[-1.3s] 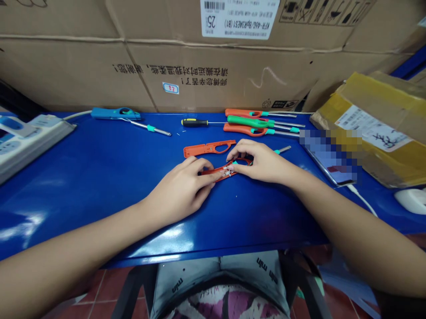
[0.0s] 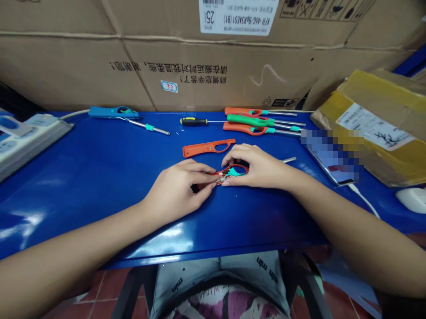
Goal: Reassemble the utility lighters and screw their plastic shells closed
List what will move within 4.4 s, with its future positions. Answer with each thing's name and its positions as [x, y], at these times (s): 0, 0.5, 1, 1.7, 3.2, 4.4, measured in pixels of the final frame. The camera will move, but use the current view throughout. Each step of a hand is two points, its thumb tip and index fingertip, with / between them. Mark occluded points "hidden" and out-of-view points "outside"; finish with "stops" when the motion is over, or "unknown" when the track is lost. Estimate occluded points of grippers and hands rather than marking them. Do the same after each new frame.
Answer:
orange plastic shell cover: [208, 147] [208, 147] [208, 147] [208, 147] [209, 147] [223, 159]
left hand: [215, 184]/[223, 180] [219, 181]/[217, 174] [218, 182]/[221, 173] [217, 178]/[223, 170] [196, 154]/[197, 142] [208, 172]/[221, 156]
right hand: [223, 184]/[225, 170] [223, 184]/[223, 176] [238, 180]/[236, 171] [234, 179]/[235, 175] [232, 155]/[228, 143] [227, 169]/[226, 159]

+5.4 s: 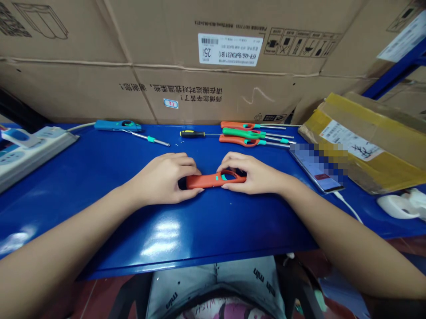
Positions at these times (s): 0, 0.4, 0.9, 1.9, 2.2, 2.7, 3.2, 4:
orange utility lighter body with metal nozzle: [223, 182] [223, 181] [223, 181] [221, 181] [221, 179] [221, 174] [222, 172] [222, 168]
orange plastic shell cover: [214, 180] [215, 180] [215, 178] [213, 179] [213, 177] [212, 172] [213, 170] [214, 167]
left hand: [201, 188]/[200, 180] [201, 188]/[200, 180] [200, 187]/[200, 179] [201, 187]/[202, 181] [204, 186]/[207, 179] [206, 178]/[207, 178] [205, 179]/[212, 172] [201, 175]/[207, 169]
right hand: [225, 187]/[218, 177] [225, 186]/[218, 176] [226, 184]/[220, 176] [226, 186]/[220, 177] [225, 185]/[213, 176] [224, 177]/[217, 173] [223, 177]/[220, 172] [230, 173]/[235, 172]

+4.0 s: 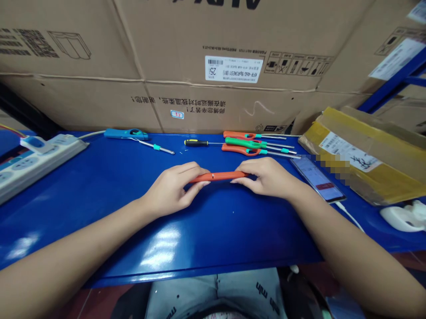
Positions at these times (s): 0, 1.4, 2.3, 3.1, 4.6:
left hand: [205, 184]/[211, 178] [200, 172]/[197, 182] [201, 173]/[198, 182] [209, 189]/[219, 180] [205, 185]/[217, 176]
right hand: [233, 182]/[238, 180] [234, 176]/[231, 174] [231, 178]/[224, 175] [225, 188]/[218, 180] [237, 181]/[227, 166]

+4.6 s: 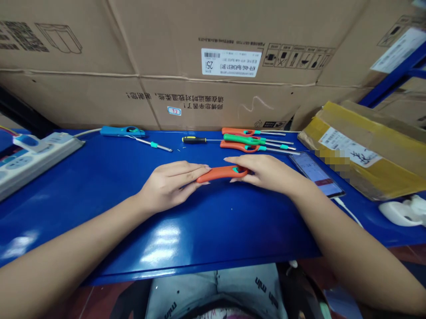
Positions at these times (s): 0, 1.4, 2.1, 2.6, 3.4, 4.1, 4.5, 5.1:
orange utility lighter body with metal nozzle: [230, 173] [228, 171] [229, 172] [223, 181] [226, 180] [229, 185] [231, 187] [233, 190]
orange plastic shell cover: [222, 172] [218, 171] [219, 173] [214, 181] [218, 180] [221, 185] [223, 186] [225, 189]
tiny silver screw: [184, 147] [184, 147] [184, 147] [184, 147] [184, 147] [185, 146] [185, 145] [207, 165]
left hand: [203, 182]/[214, 173] [211, 179]/[208, 175] [210, 183]/[214, 172] [213, 190]/[218, 181] [206, 174]/[209, 175] [184, 147]/[181, 145] [185, 146]/[183, 149] [207, 168]/[204, 164]
right hand: [236, 178]/[225, 163] [236, 172]/[238, 176] [235, 175]/[232, 176] [223, 185]/[218, 183] [232, 179]/[226, 177] [230, 191]/[223, 181] [232, 193]/[225, 183] [228, 174]/[223, 172]

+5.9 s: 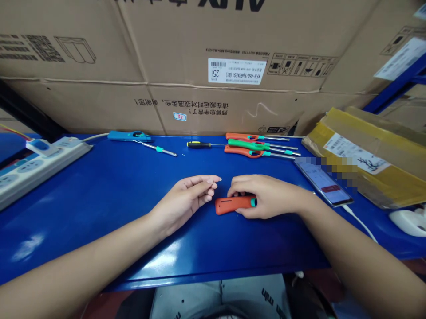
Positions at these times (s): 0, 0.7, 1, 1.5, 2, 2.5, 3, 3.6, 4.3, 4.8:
black and yellow screwdriver: [204, 144] [204, 144] [204, 144] [204, 144] [204, 144] [204, 144] [204, 144] [202, 145] [247, 144] [261, 154]
tiny silver screw: [220, 179] hidden hidden hidden [220, 183] [222, 183] [220, 181] [197, 178] [204, 183] [216, 185]
left hand: [216, 183]/[220, 178] [216, 184]/[220, 177] [216, 186]/[220, 178] [217, 187]/[220, 178] [219, 185]/[224, 186] [222, 184]/[225, 188] [223, 183]/[221, 184] [213, 174]/[213, 180] [218, 178]/[217, 184] [222, 185]/[221, 191]
right hand: [244, 210]/[230, 205] [222, 188]/[219, 185] [222, 189]/[218, 189] [224, 187]/[220, 190] [228, 180]/[223, 184] [228, 181]/[222, 185] [228, 174]/[221, 175] [202, 152]/[200, 145] [244, 148]/[246, 151] [265, 143]/[259, 151]

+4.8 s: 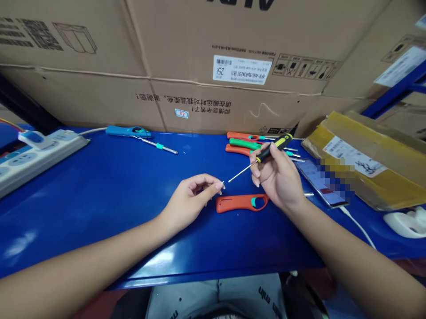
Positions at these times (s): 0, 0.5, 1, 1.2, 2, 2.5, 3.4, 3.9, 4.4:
black and yellow screwdriver: [265, 154] [267, 157] [267, 157] [268, 157] [266, 158] [267, 158] [277, 148] [243, 170] [237, 173]
tiny silver screw: [223, 183] [227, 187] [228, 189] [228, 189] [227, 190] [228, 191] [231, 188] [219, 204] [220, 206]
left hand: [225, 184]/[224, 190] [229, 191]/[228, 195] [229, 191]/[228, 196] [229, 192]/[229, 197] [230, 192]/[229, 199] [231, 193]/[229, 199] [225, 212]/[232, 201] stops
right hand: [270, 143]/[264, 151] [270, 145]/[266, 152] [272, 145]/[266, 154] [273, 146]/[266, 154] [271, 148]/[264, 155] [271, 150]/[264, 155] [281, 133]/[274, 134] [240, 165]/[243, 160] [233, 174]/[233, 166]

